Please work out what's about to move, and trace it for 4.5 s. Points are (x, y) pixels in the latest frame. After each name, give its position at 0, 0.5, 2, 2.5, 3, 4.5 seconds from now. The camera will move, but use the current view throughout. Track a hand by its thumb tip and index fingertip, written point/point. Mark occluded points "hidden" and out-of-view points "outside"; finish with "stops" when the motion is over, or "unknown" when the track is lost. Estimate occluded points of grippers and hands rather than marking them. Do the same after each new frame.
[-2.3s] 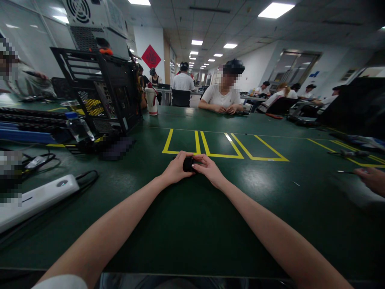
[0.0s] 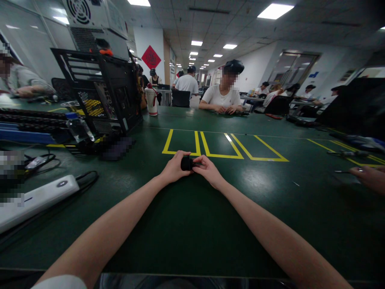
black computer mouse: (186, 163) (183, 160) (108, 273) (93, 239) (82, 214) (189, 166)
left hand: (192, 172)/(191, 155) (191, 168)/(187, 153) (116, 285)/(136, 260) unknown
right hand: (195, 169)/(196, 163) (197, 172)/(198, 159) (183, 284)/(188, 232) (306, 221)/(306, 210) (263, 211)/(261, 202) (194, 167)/(193, 162)

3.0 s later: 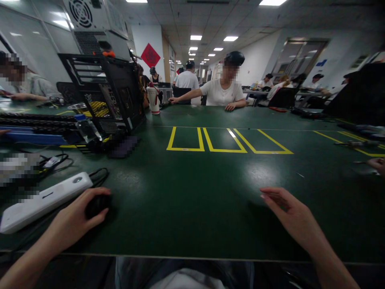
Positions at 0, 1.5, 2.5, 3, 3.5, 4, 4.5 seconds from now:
black computer mouse: (98, 206) (193, 160) stops
left hand: (106, 208)/(108, 193) (198, 169)/(197, 151) (198, 168)/(198, 153) (194, 168)/(198, 153) stops
right hand: (266, 199)/(263, 192) (198, 161)/(197, 156) (197, 164)/(196, 154) (196, 163)/(196, 156) stops

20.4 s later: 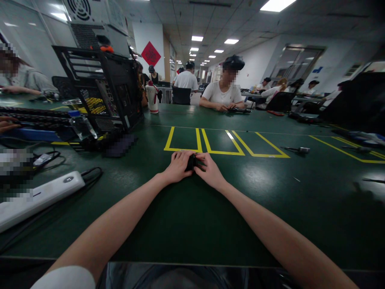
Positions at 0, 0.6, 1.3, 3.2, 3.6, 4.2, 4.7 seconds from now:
left hand: (191, 171)/(196, 154) (192, 169)/(195, 153) (200, 164)/(196, 151) unknown
right hand: (197, 169)/(197, 159) (198, 169)/(199, 155) (203, 164)/(205, 154) unknown

